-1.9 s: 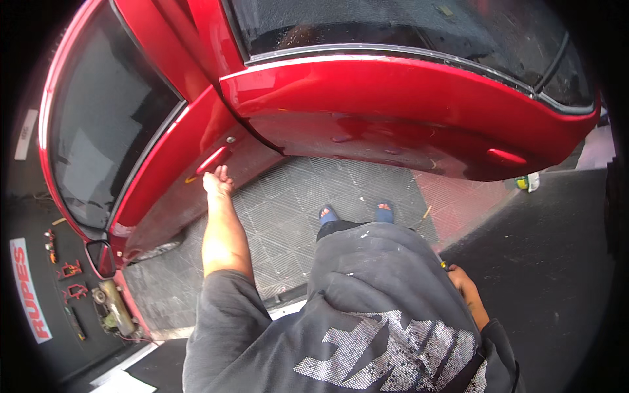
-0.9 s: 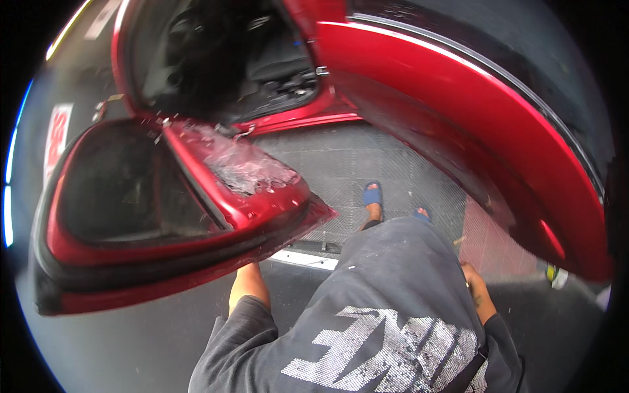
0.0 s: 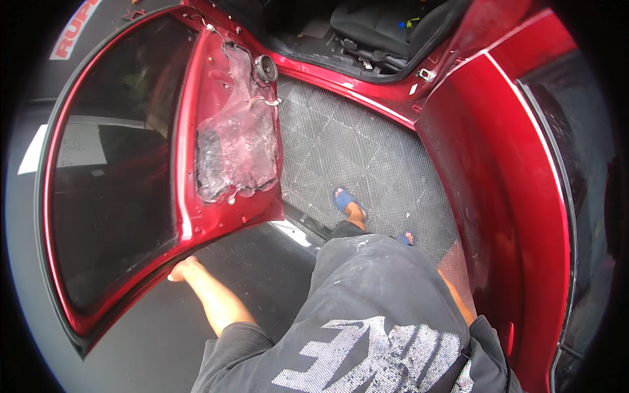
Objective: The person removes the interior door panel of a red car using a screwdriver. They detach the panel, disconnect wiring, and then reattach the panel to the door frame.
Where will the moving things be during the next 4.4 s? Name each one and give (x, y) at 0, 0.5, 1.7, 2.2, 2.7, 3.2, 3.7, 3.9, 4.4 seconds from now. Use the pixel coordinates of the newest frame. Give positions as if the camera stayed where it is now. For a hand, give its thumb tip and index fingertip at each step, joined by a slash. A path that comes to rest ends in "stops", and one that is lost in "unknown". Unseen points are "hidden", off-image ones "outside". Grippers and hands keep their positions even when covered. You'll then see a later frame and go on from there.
red front car door: (182, 157) (176, 165) (181, 127) stops
yellow and black screwdriver: hidden (422, 187) (228, 45) (225, 45) (225, 48) (217, 42) (218, 44) (216, 40) (274, 41)
left hand: (165, 269)/(163, 258) (161, 278)/(164, 277) (204, 67)/(208, 64) (201, 67)/(206, 65) (201, 67)/(206, 65) (199, 65)/(204, 63) (199, 67)/(204, 66) (198, 67)/(202, 68) (202, 66)/(205, 63)
right hand: (434, 271)/(437, 271) (420, 194)/(426, 198) (233, 44)/(232, 42) (229, 43)/(229, 43) (229, 44)/(231, 49) (227, 41)/(221, 38) (224, 43)/(221, 42) (227, 40)/(218, 40) (281, 44)/(275, 38)

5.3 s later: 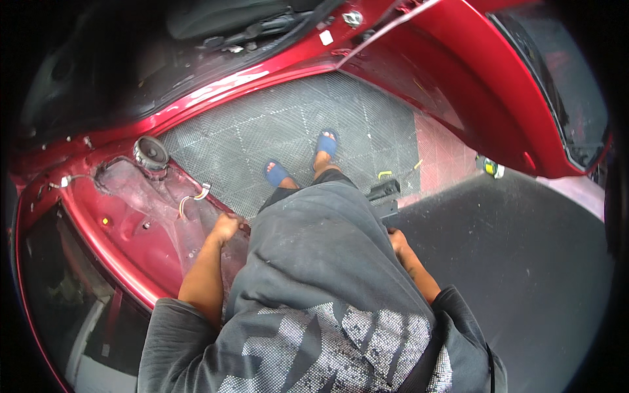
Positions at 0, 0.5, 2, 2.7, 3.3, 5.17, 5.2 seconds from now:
red rear car door: (491, 79) (491, 79) (491, 79) (491, 79) (491, 79) (507, 176) (509, 180)
yellow and black screwdriver: (351, 220) (392, 246) (479, 213) (513, 187) (520, 174) (521, 130) (520, 130)
left hand: (242, 220)/(245, 221) (265, 194)/(270, 192) (417, 133)/(409, 129) (469, 179)/(464, 176) (522, 175)/(519, 173) (564, 275)/(561, 278) (564, 274)/(562, 277)
right hand: (381, 233)/(384, 233) (393, 246)/(396, 241) (478, 212)/(477, 215) (515, 181)/(512, 180) (519, 166)/(519, 164) (519, 132)/(519, 131) (519, 132)/(519, 131)

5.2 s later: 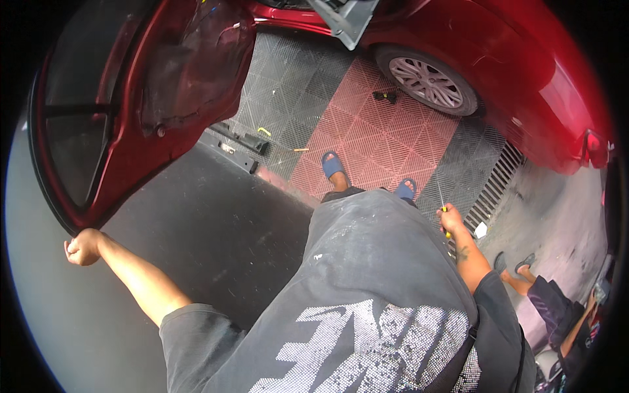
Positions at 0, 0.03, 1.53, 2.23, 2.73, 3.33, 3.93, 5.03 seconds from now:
yellow and black screwdriver: (444, 211) (443, 210) (300, 98) (310, 7) outside outside outside outside
black door panel with blue felt: (346, 18) (346, 18) (346, 18) (346, 18) outside outside outside outside
small metal screw: hidden hidden (257, 74) outside hidden hidden hidden hidden
left hand: (72, 252)/(69, 242) (72, 253)/(69, 244) (243, 76)/(252, 74) outside outside outside unknown
right hand: (437, 210)/(440, 210) (436, 210)/(439, 210) (301, 102)/(305, 98) (311, 12)/(318, 11) outside outside outside outside

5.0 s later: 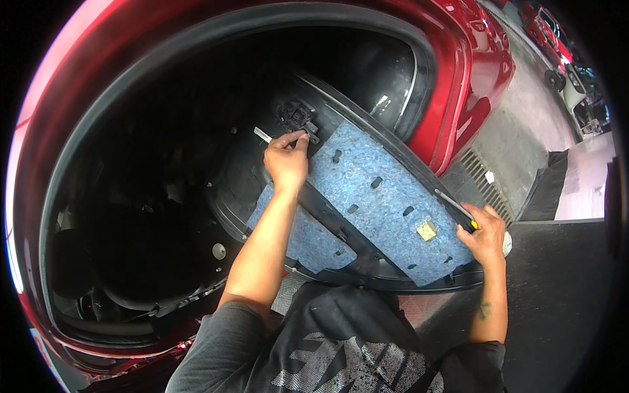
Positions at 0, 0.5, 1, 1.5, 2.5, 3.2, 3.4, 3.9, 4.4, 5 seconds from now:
yellow and black screwdriver: (466, 216) (466, 224) (472, 218) (335, 228) (266, 185) (259, 178) (268, 173) (263, 175) stops
black door panel with blue felt: (334, 196) (334, 201) (336, 194) (327, 182) stops
left hand: (304, 138)/(300, 137) (301, 140)/(294, 144) (311, 133)/(299, 127) (265, 100)/(263, 104) (255, 224)/(240, 204) (240, 205)/(226, 201) (245, 205)/(245, 191) (245, 200)/(234, 187) (243, 203)/(228, 194) (241, 191)/(232, 178)
right hand: (462, 228)/(466, 206) (459, 230)/(461, 207) (457, 234)/(475, 202) (331, 203)/(320, 214) (285, 159)/(276, 164) (279, 157)/(270, 160) (285, 154)/(273, 157) (284, 150)/(272, 153) (281, 153)/(271, 153) (274, 150)/(268, 160)

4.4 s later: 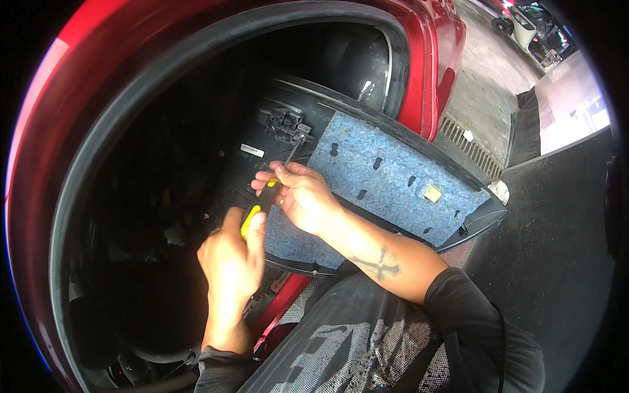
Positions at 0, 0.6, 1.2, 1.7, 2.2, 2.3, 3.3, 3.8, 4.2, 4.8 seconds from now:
yellow and black screwdriver: (271, 187) (268, 185) (266, 185) (274, 182) (275, 189) (277, 185) (447, 136) (452, 134) (449, 134) (436, 127)
black door panel with blue felt: (331, 177) (331, 177) (331, 177) (331, 177) (331, 177) (331, 177) (336, 189) (341, 184) (337, 184) (347, 198)
small metal screw: (303, 139) (304, 137) (302, 137) (306, 136) (304, 137) (302, 136) (312, 129) (312, 129) (312, 129) hidden
left hand: (262, 220)/(242, 217) (258, 209)/(243, 200) (254, 213)/(241, 206) (259, 230)/(271, 210) (272, 219)/(253, 208) (273, 218)/(259, 203) (270, 303)/(264, 302) (247, 291)/(248, 288) (298, 292)/(299, 293) (365, 235)/(359, 233)
right hand: (281, 163)/(271, 166) (274, 162)/(270, 174) (275, 164)/(267, 167) (285, 161)/(275, 159) (285, 163)/(277, 161) (288, 160)/(277, 158) (440, 164)/(440, 137) (444, 156)/(444, 137) (443, 156)/(444, 138) (428, 155)/(426, 146)

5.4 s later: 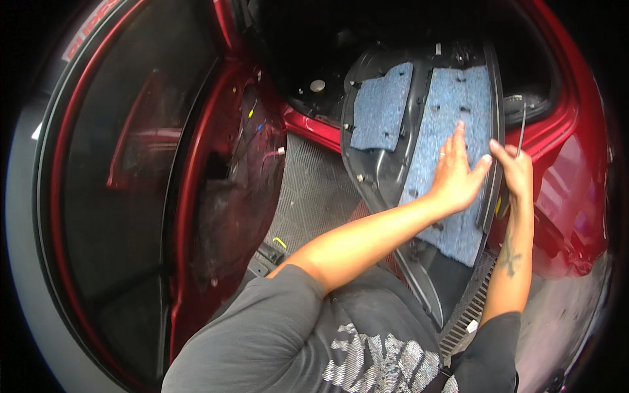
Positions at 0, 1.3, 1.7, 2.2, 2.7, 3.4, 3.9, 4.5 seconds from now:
yellow and black screwdriver: (517, 157) (441, 191) (413, 157) hidden hidden hidden hidden (473, 30)
black door panel with blue felt: (418, 147) (415, 101) (352, 59) (348, 84) (356, 95) (362, 69) (367, 69) (369, 52)
left hand: (489, 160)/(455, 124) (343, 198)/(334, 179) (270, 141)/(253, 122) (270, 173)/(251, 160) (316, 206)/(294, 208) (292, 211)/(273, 203) (279, 241)/(256, 241) (257, 123)/(243, 147)
right hand: (493, 144)/(495, 154) (436, 177)/(429, 169) (408, 157)/(410, 146) (437, 39)/(437, 45) outside (418, 3)/(416, 13) (409, 10)/(411, 18) (406, 8)/(406, 18)

